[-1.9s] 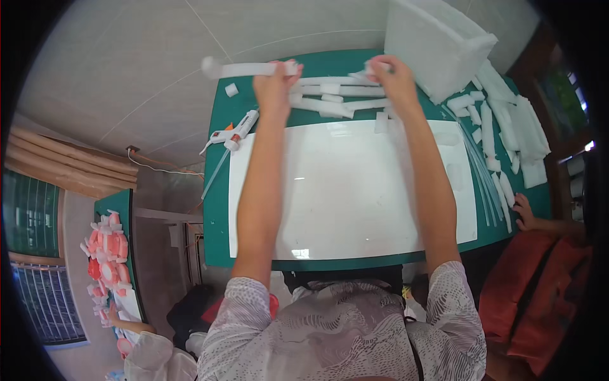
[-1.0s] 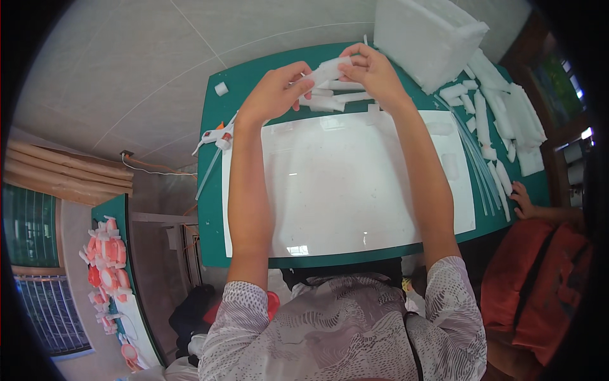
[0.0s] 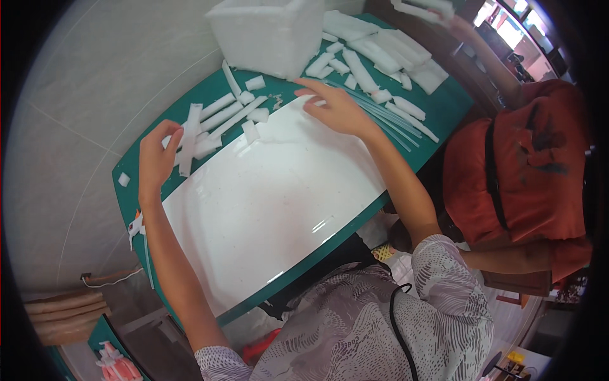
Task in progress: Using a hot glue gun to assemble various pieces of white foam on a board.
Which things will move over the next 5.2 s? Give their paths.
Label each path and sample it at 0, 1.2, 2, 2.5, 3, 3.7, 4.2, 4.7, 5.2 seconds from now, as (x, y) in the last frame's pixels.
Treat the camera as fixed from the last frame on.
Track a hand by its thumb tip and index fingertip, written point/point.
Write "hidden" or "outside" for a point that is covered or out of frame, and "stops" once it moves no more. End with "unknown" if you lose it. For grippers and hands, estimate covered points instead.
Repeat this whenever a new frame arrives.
rectangular white foam frame: hidden (398, 42) (295, 33) (154, 73) (160, 84) (153, 97) (186, 82) (182, 88) (155, 111)
left hand: (180, 136)/(177, 127) (186, 163)/(184, 163) (229, 134)/(229, 117) (154, 114)/(151, 106) (159, 117)/(159, 111) (152, 122)/(163, 110) (195, 119)/(171, 97) (171, 119)/(155, 110) (117, 140)/(110, 133)
right hand: (306, 107)/(296, 78) (399, 63)/(404, 48) (302, 76)/(306, 51) (181, 120)/(165, 102) (176, 127)/(167, 118) (178, 122)/(174, 115) (184, 83)/(188, 70) (178, 80)/(175, 77) (199, 103)/(188, 76)

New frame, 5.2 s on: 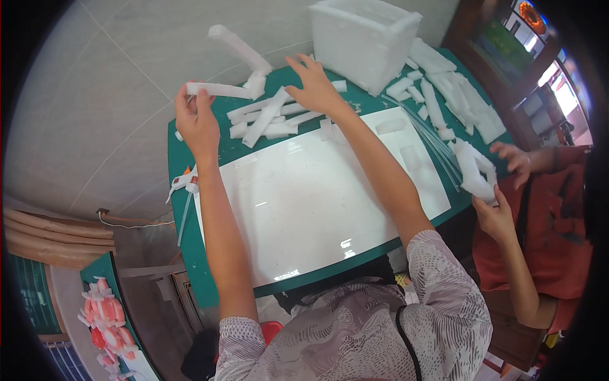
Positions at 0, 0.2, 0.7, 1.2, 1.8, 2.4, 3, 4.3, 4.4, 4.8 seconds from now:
rectangular white foam frame: (249, 78) (262, 85) (272, 87) (274, 69) (278, 65) (194, 75) (296, 69) (274, 71) stops
rectangular white foam frame: hidden hidden hidden hidden hidden hidden (469, 105) (453, 99) (452, 93) (388, 55)
left hand: (203, 89)/(196, 81) (207, 87)/(203, 76) (248, 94)/(216, 79) (275, 118)/(269, 105) (274, 89)/(251, 78) (225, 89)/(203, 91) (283, 107)/(265, 75) (255, 104)/(253, 94) (256, 105)/(255, 95) (329, 111)/(319, 85)
right hand: (290, 86)/(287, 58) (288, 85)/(291, 54) (290, 84)/(292, 72) (294, 76)/(293, 70) (290, 78)/(291, 74) (290, 75)/(302, 66) (275, 74)/(273, 74) (445, 120)/(451, 101) (451, 117)/(455, 96) (405, 90)/(418, 61)

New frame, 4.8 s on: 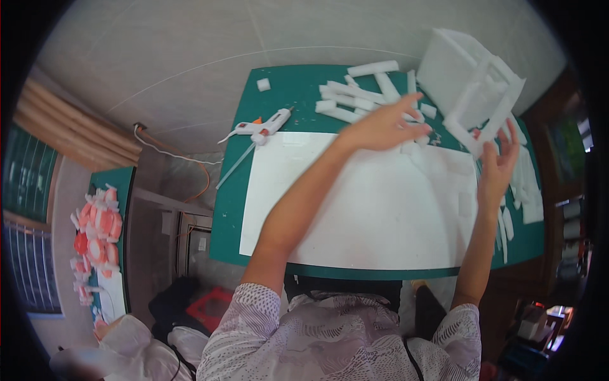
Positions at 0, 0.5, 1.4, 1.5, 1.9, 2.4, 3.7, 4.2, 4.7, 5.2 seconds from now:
rectangular white foam frame: (485, 105) (385, 39) (371, 103) (378, 108) (298, 119) (363, 47) (395, 67) (379, 68) stops
thin rectangular white foam frame: hidden hidden hidden hidden hidden hidden (511, 164) (511, 164) (513, 160) (543, 114)
left hand: (418, 128)/(414, 100) (371, 74)/(357, 62) (364, 88)/(358, 55) (363, 84)/(361, 69) (303, 60)/(311, 51) (308, 47)/(294, 35) (394, 72)/(398, 60) (358, 67)/(370, 51) (366, 87)/(374, 75) (380, 86)/(384, 68)
right hand: (483, 139)/(501, 119) (379, 79)/(376, 77) (362, 98)/(369, 67) (369, 91)/(372, 63) (429, 68)/(423, 49) (351, 92)/(361, 55) (399, 77)/(401, 63) (411, 72)/(423, 57) (506, 167)/(510, 163) (528, 144)/(529, 132)

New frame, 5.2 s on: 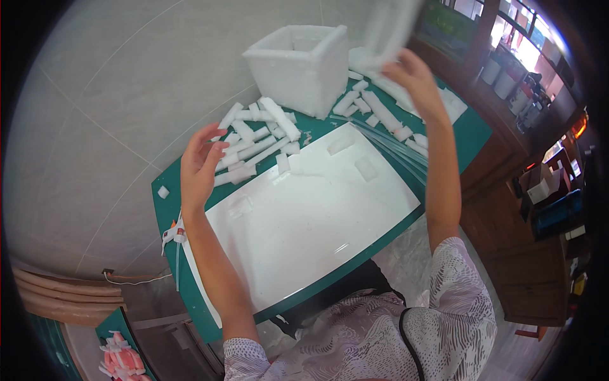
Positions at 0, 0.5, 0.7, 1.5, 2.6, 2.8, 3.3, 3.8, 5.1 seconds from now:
thin rectangular white foam frame: (392, 29) (194, 94) (214, 88) (258, 135) (241, 164) (240, 165) (234, 167) (191, 195) (181, 128)
left hand: (220, 143)/(218, 125) (204, 134)/(198, 128) (204, 131)/(201, 126) (223, 156)/(202, 130) (215, 148)/(221, 147) (217, 150)/(223, 151) (206, 145)/(211, 144) (158, 153)/(163, 142) (188, 145)/(196, 148)
right hand: (385, 69)/(381, 58) (212, 131)/(206, 122) (229, 121)/(225, 115) (243, 103)/(235, 87) (231, 143)/(228, 153) (233, 151)/(234, 159) (215, 135)/(216, 137) (255, 89)/(255, 83) (205, 160)/(208, 147)

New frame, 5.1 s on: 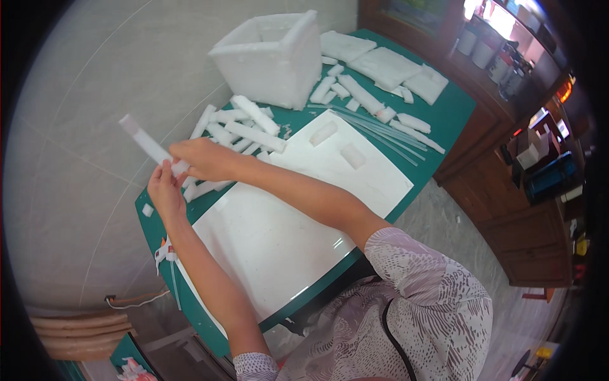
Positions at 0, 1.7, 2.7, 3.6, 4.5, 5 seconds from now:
white hot glue gun: (166, 251) (166, 251) (166, 251) (166, 251) (148, 252) (154, 298)
thin rectangular white foam frame: (152, 145) (178, 205) (278, 231) (277, 252) stops
flat white foam strip: hidden hidden hidden (306, 176) (327, 205) (324, 199)
left hand: (162, 161)/(171, 163) (171, 173)/(170, 159) (282, 256)/(285, 239) (162, 273)/(158, 248) (153, 261)/(147, 246) (178, 306)/(175, 289)
right hand: (181, 174)/(181, 160) (263, 101)/(252, 88) (217, 87)/(223, 77) (318, 177)/(315, 166) (350, 196)/(341, 184) (349, 202)/(342, 187)

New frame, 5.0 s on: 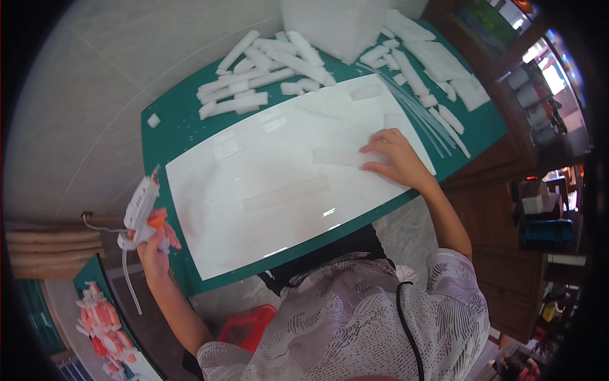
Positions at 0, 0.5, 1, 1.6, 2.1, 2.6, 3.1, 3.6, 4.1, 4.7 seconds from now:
white hot glue gun: (140, 210) (173, 231) (212, 237) (216, 238) (216, 239) (217, 237) (217, 238) (204, 223) (209, 215) (209, 215)
flat white foam strip: (347, 158) (358, 164) (365, 160) stops
small white foam block: hidden hidden hidden hidden hidden hidden hidden (456, 95) (451, 91) (402, 123)
left hand: (159, 230)/(161, 210) (186, 252)/(186, 232) (223, 258)/(226, 240) (223, 261)/(228, 254) (225, 263)/(225, 261) (224, 261)/(224, 259) (223, 261)/(223, 251) (195, 248)/(190, 223) (199, 248)/(188, 223) (226, 243)/(214, 224)
right hand: (372, 170)/(369, 152) (377, 158)/(376, 144) (322, 200)/(310, 184) (322, 198)/(310, 185) unknown

